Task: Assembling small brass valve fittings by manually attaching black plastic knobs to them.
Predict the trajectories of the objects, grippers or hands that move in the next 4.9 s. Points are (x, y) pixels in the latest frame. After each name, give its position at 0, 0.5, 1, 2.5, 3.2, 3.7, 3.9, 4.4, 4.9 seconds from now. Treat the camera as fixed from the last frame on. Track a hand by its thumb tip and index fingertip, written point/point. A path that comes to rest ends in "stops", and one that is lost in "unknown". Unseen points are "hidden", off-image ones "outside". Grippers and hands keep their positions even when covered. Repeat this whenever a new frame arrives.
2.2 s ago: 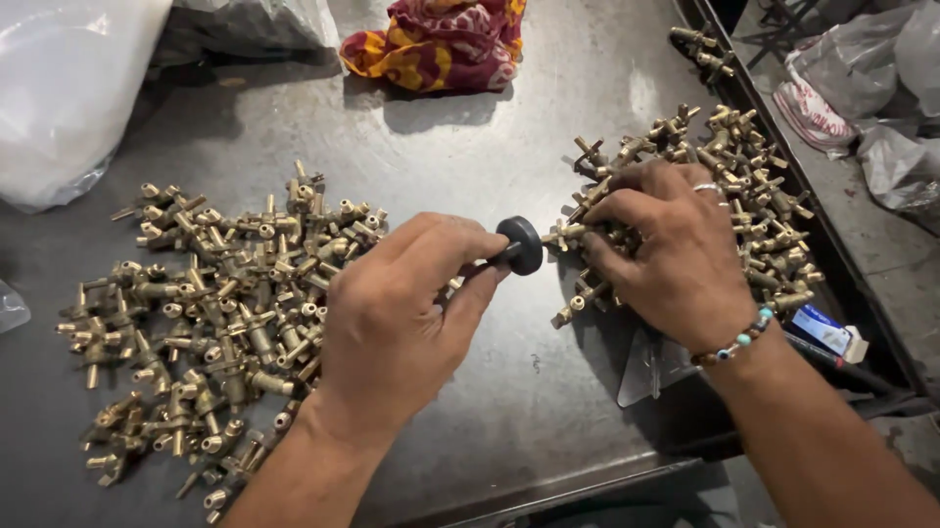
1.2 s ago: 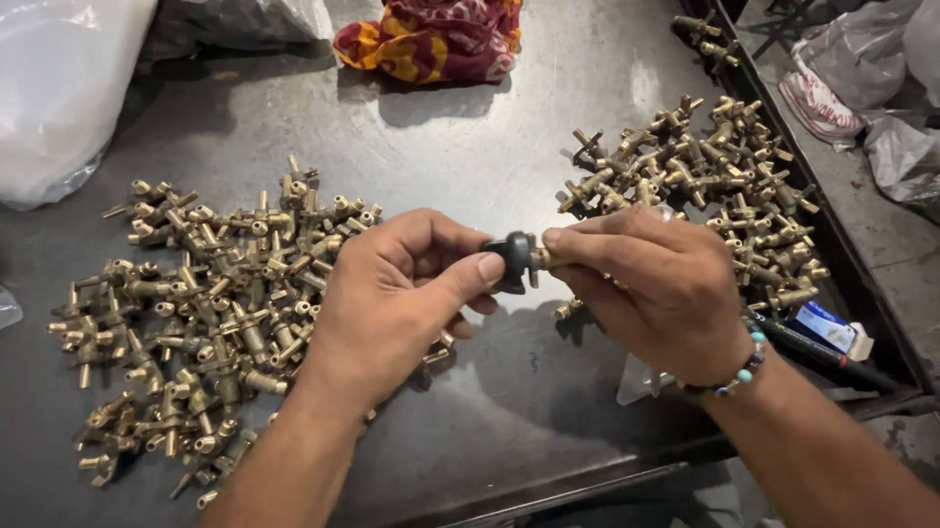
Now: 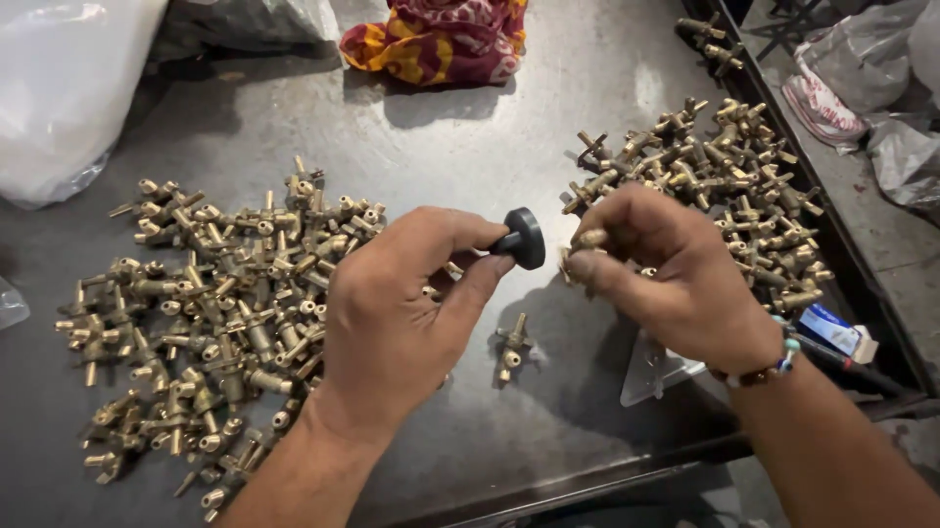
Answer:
black plastic knob: (521, 239) (529, 244) (509, 269) (508, 235) (517, 247) (534, 271) (534, 264) (513, 260) (449, 199)
brass valve fitting: (582, 252) (568, 241) (546, 265) hidden hidden hidden hidden hidden hidden
brass valve fitting: hidden hidden hidden (586, 221) (557, 256) (562, 273) (562, 264) (545, 263) (476, 387)
left hand: (503, 260)/(493, 235) (513, 265)/(505, 237) (490, 274)/(491, 260) (492, 258)/(483, 233) (502, 266)/(495, 243) (516, 288)/(513, 260) (519, 281)/(517, 251) (497, 282)/(496, 251) (436, 221)/(419, 200)
right hand: (581, 266)/(588, 246) (602, 233)/(597, 224) (557, 282)/(568, 259) (590, 228)/(601, 216) (570, 266)/(581, 196) (563, 287)/(565, 202) (558, 284)/(551, 258) (553, 277)/(551, 252) (556, 269)/(543, 204)

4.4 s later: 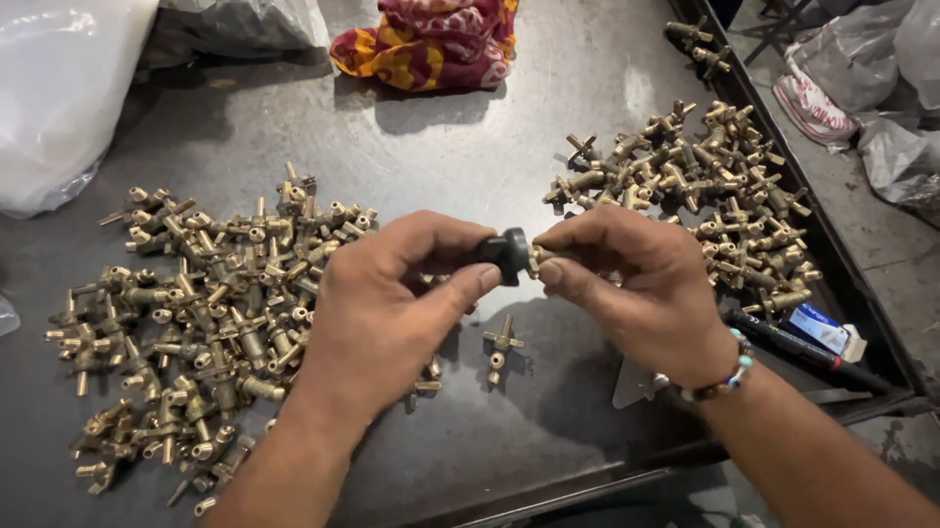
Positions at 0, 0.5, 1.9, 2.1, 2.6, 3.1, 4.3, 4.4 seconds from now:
black plastic knob: (508, 257) (442, 195) (525, 260) (508, 279) (514, 262) (527, 271) (505, 292) (509, 277)
brass valve fitting: (540, 260) (473, 385) stops
brass valve fitting: hidden hidden (562, 258) (543, 276) (554, 262) (562, 266) (546, 282) (547, 267)
left hand: (492, 278)/(491, 248) (429, 218)/(411, 197) (509, 278)/(505, 248) (485, 279)/(492, 267) (499, 290)/(498, 254) (500, 294)/(510, 270) (481, 281)/(488, 274) (490, 287)/(497, 271)
right hand: (548, 274)/(546, 249) (551, 265)/(538, 200) (575, 275)/(571, 242) (560, 288)/(560, 271) (563, 275)/(560, 246) (566, 277)/(551, 253) (557, 304)/(554, 286) (555, 291)/(559, 268)

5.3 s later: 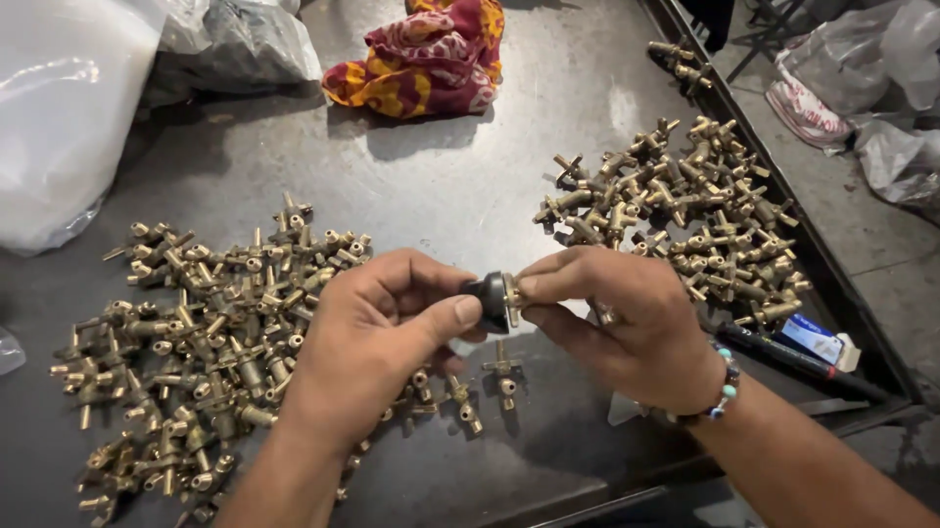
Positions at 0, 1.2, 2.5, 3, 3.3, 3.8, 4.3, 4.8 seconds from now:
black plastic knob: (489, 302) (489, 306) (463, 270) (474, 280) (477, 264) (477, 268) (486, 280) (495, 279)
brass valve fitting: (519, 299) (515, 303) outside outside outside outside hidden hidden
brass valve fitting: hidden hidden hidden (565, 159) (531, 191) (516, 258) (519, 279) (527, 275)
left hand: (467, 307)/(472, 294) (470, 308)/(477, 293) (448, 292)/(433, 269) (459, 304)/(450, 283) (455, 288)/(449, 258) (460, 288)/(455, 265) (466, 298)/(464, 269) (468, 299)/(471, 273)
right hand: (535, 313)/(537, 292) (537, 311)/(527, 285) (598, 117)/(627, 60) (570, 171)/(582, 152) (550, 202)/(541, 183) (537, 264)/(519, 245) (525, 286)/(514, 264) (523, 275)/(510, 272)

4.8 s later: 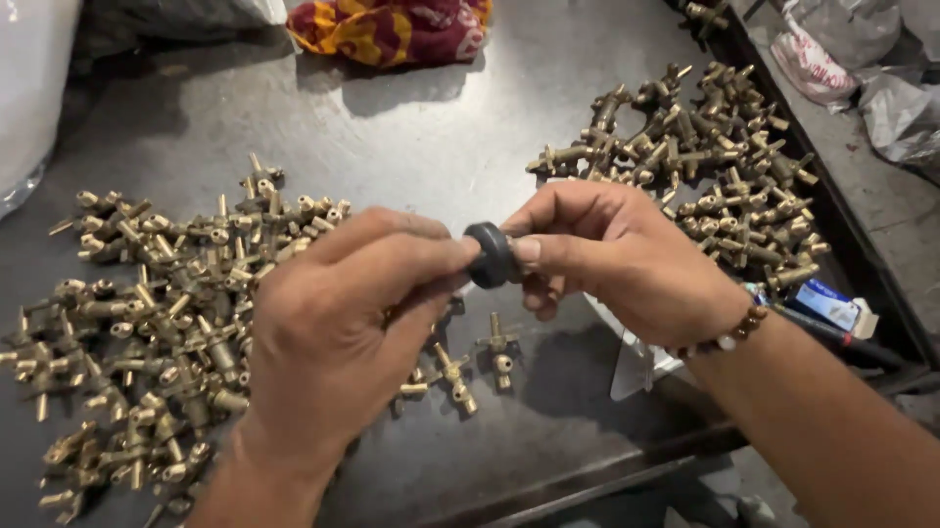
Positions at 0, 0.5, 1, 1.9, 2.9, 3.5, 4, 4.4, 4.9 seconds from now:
black plastic knob: (489, 255) (567, 348) (530, 355) (494, 260) (508, 282) (489, 272) (504, 286) (487, 264) (503, 271)
brass valve fitting: (523, 252) (399, 271) (399, 271) hidden hidden hidden hidden hidden hidden
brass valve fitting: hidden (560, 171) (560, 166) (530, 262) (540, 273) hidden hidden hidden hidden
brass valve fitting: hidden hidden hidden hidden hidden (572, 231) (549, 268) (542, 245) (541, 262)
left hand: (461, 277)/(463, 248) (536, 354)/(539, 331) (514, 378)/(509, 358) (476, 276)/(479, 240) (478, 309)/(482, 286) (471, 282)/(462, 260) (479, 297)/(477, 271) (465, 282)/(456, 256) (483, 291)/(475, 264)
right hand: (519, 252)/(506, 249) (595, 137)/(610, 82) (569, 189)/(570, 161) (539, 280)/(522, 261) (552, 279)/(536, 282) (571, 238)/(584, 218) (561, 255)/(529, 208) (558, 228)/(537, 212) (545, 229)/(533, 276)

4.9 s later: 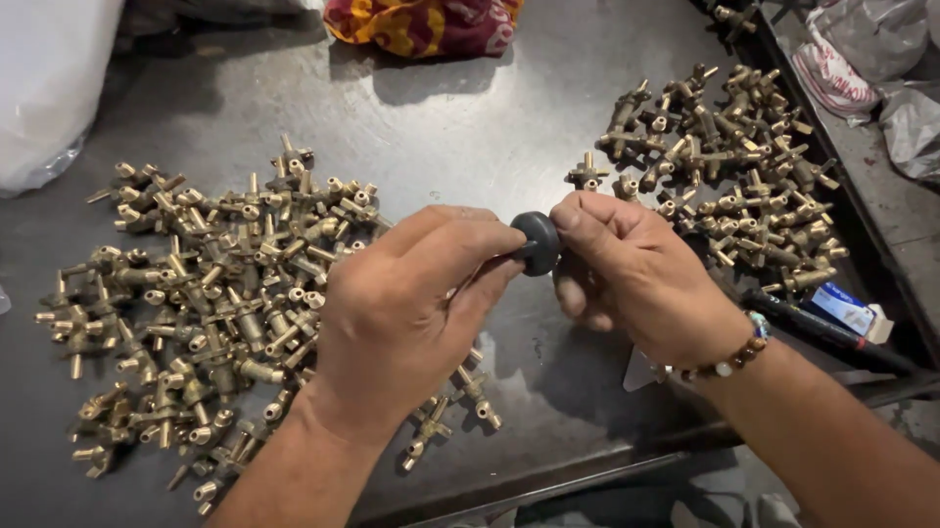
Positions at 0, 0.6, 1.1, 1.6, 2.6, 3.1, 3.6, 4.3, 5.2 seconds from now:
black plastic knob: (535, 243) (528, 236) (516, 244) (492, 238) (499, 245) (493, 238) (497, 221) (488, 247) (560, 286)
brass valve fitting: (566, 242) (553, 232) (591, 217) (578, 229) hidden hidden hidden hidden hidden
brass valve fitting: (586, 175) (586, 175) (586, 175) (586, 175) (586, 175) (550, 183) (539, 218) (576, 231) hidden
left hand: (513, 264)/(508, 236) (505, 251)/(499, 226) (498, 266)/(486, 246) (480, 259)/(467, 242) (487, 257)/(480, 227) (477, 259)/(474, 232) (473, 242)/(466, 213) (471, 259)/(476, 244) (545, 293)/(551, 271)
right hand: (571, 208)/(556, 256) (573, 225)/(548, 245) (581, 221)/(598, 209) (567, 242)/(578, 234) (606, 204)/(617, 194) (554, 201)/(580, 197) (563, 216)/(545, 226) (532, 263)/(521, 235) (685, 222)/(693, 190)

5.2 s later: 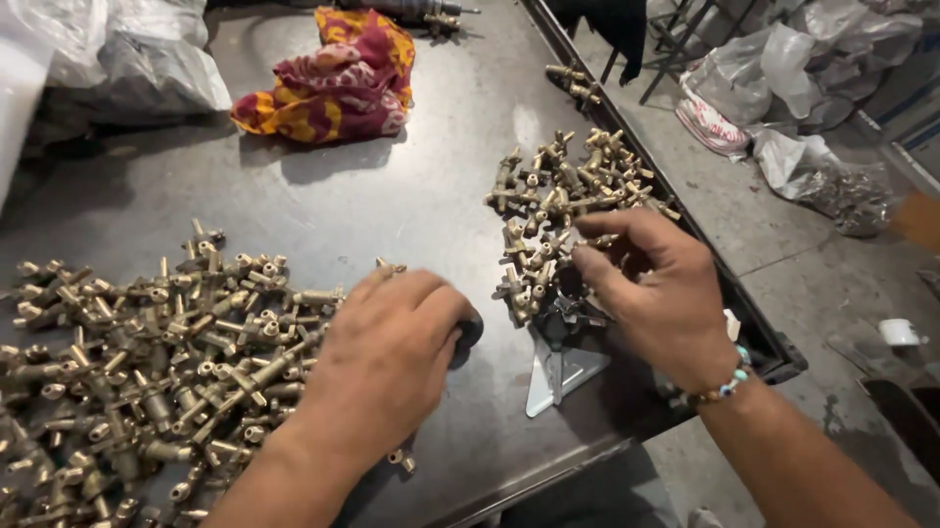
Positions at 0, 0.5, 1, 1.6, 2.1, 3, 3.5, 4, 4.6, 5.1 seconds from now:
black plastic knob: (467, 331) (403, 360) (320, 352) (399, 448) (359, 297) (380, 314) (385, 325) (319, 285) (384, 313) (391, 306)
brass valve fitting: hidden hidden hidden (493, 301) (444, 270) (470, 283) (426, 313) (381, 318) hidden hidden
brass valve fitting: hidden hidden hidden hidden hidden hidden hidden hidden (491, 272) (450, 273)
left hand: (454, 340)/(457, 319) (380, 371)/(398, 347) (306, 358)/(305, 339) (380, 455)/(385, 445) (347, 311)/(333, 287) (373, 328)/(364, 311) (371, 341)/(377, 318) (312, 308)/(288, 291) (368, 338)/(359, 311) (373, 328)/(365, 310)
right hand: (573, 260)/(576, 231) (579, 274)/(582, 241) (514, 234)/(520, 212) (494, 319)/(505, 297) (461, 273)/(446, 264) (473, 263)/(468, 281) (427, 326)/(416, 304) (420, 312)/(414, 264) (479, 283)/(484, 260) (468, 268)/(459, 256)

